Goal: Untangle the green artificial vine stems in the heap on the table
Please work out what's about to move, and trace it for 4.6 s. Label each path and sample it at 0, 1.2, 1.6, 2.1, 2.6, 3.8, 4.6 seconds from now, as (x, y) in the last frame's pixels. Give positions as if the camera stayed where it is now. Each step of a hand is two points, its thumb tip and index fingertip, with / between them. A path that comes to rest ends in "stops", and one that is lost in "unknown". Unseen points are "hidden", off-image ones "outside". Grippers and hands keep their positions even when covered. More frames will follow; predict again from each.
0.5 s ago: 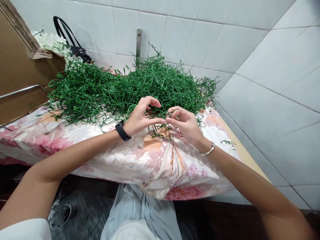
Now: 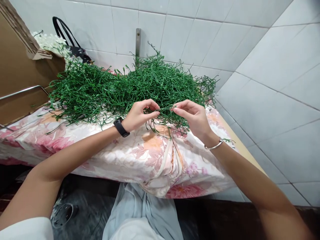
small tangle of green vine stems: (158, 120) (162, 125) (162, 126) (159, 128) (161, 127) (162, 128) (153, 124)
left hand: (160, 113)/(159, 110) (167, 122)/(163, 117) (163, 118)/(162, 115) (166, 119)/(163, 119) (165, 117)/(164, 120) (169, 116)/(167, 119) (161, 109)/(162, 106)
right hand: (175, 110)/(177, 110) (168, 120)/(171, 118) (168, 118)/(172, 116) (169, 117)/(171, 116) (172, 116)/(174, 111) (175, 106)/(183, 98) (196, 100)/(192, 94)

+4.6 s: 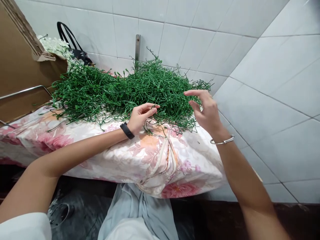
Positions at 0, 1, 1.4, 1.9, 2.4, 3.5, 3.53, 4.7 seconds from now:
small tangle of green vine stems: (150, 123) (156, 126) (155, 125) (155, 126) (153, 129) (153, 130) (153, 130) (151, 131)
left hand: (158, 109)/(158, 107) (163, 119)/(161, 110) (161, 117)/(158, 114) (160, 119)/(158, 116) (158, 121)/(155, 119) (163, 122)/(158, 123) (163, 122)/(157, 123) (161, 119)/(158, 121)
right hand: (189, 102)/(186, 96) (164, 118)/(163, 115) (166, 116)/(166, 114) (164, 117)/(165, 116) (163, 119)/(164, 117) (163, 119)/(161, 119) (164, 119)/(161, 119) (177, 107)/(185, 102)

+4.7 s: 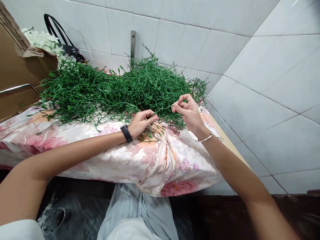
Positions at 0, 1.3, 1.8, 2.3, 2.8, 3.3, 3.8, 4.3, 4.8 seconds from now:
small tangle of green vine stems: (149, 130) (150, 127) (151, 125) (148, 125) (150, 128) (150, 126) (147, 119) (153, 126) (154, 127)
left hand: (160, 118)/(156, 120) (157, 110)/(155, 109) (158, 112)/(155, 108) (158, 111)/(155, 109) (160, 116)/(155, 112) (160, 116)/(155, 114) (152, 103)/(151, 102) (158, 112)/(154, 108) (160, 118)/(157, 113)
right hand: (175, 105)/(183, 100) (180, 110)/(180, 105) (163, 118)/(165, 109) (172, 107)/(175, 102) (158, 120)/(160, 117) (173, 107)/(177, 111) (178, 104)/(183, 109) (157, 121)/(157, 117) (161, 114)/(161, 115)

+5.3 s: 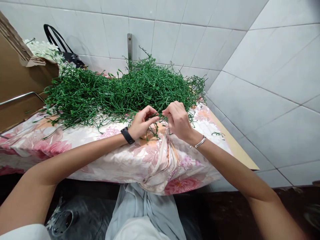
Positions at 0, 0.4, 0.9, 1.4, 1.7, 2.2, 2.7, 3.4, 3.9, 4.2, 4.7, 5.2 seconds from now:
small tangle of green vine stems: (153, 129) (153, 127) (154, 127) (157, 126) (158, 127) (158, 125) (157, 125) (159, 124) (159, 124) (158, 126) stops
left hand: (160, 118)/(156, 115) (158, 117)/(154, 118) (158, 118)/(157, 114) (160, 119)/(156, 118) (162, 120)/(155, 120) (163, 119)/(155, 120) (163, 119)/(156, 121) (163, 119)/(156, 121) (163, 118)/(160, 118) (163, 120)/(160, 119) (165, 121)/(162, 122) (163, 122)/(162, 124)
right hand: (167, 111)/(166, 115) (168, 111)/(166, 115) (163, 112)/(162, 113) (162, 115)/(162, 107) (165, 114)/(167, 106) (167, 117)/(173, 109) (169, 116)/(177, 109) (171, 114)/(181, 109) (169, 109)/(170, 103) (167, 116)/(166, 107) (167, 119)/(165, 107) (169, 123)/(170, 111)

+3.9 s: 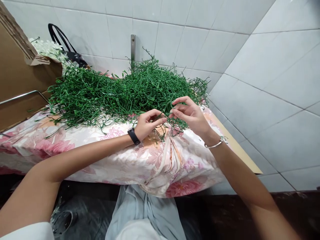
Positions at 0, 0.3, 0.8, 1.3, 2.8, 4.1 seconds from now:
small tangle of green vine stems: (163, 126) (162, 128) (164, 129) (163, 129) (155, 128) (162, 52)
left hand: (167, 120)/(163, 120) (167, 121)/(163, 121) (169, 123)/(166, 124) (167, 124)/(166, 126) (163, 115)/(163, 112) (155, 78)/(155, 67)
right hand: (174, 111)/(175, 105) (171, 118)/(171, 109) (172, 121)/(170, 109) (173, 125)/(174, 113) (198, 102)/(202, 98) (153, 141)/(157, 139)

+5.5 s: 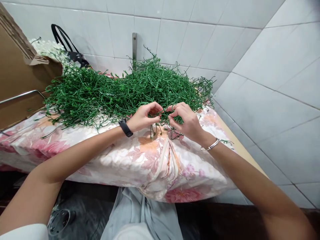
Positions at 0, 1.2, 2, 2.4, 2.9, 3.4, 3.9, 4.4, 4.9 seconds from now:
small tangle of green vine stems: (160, 122) (160, 124) (155, 129) (155, 130) (147, 139) (151, 119) (154, 125) (159, 122) (159, 125)
left hand: (161, 118)/(162, 113) (166, 115)/(163, 116) (167, 121)/(168, 123) (168, 124)/(169, 125) (164, 130)/(177, 121) (160, 108)/(154, 109) (166, 116)/(158, 113) (164, 120)/(161, 115) (160, 121)/(159, 117)
right hand: (170, 117)/(174, 118) (165, 120)/(168, 114) (171, 120)/(175, 112) (173, 124)/(176, 113) (198, 111)/(204, 101) (184, 103)/(186, 96) (164, 124)/(164, 122) (166, 121)/(170, 121) (164, 122)/(166, 119)

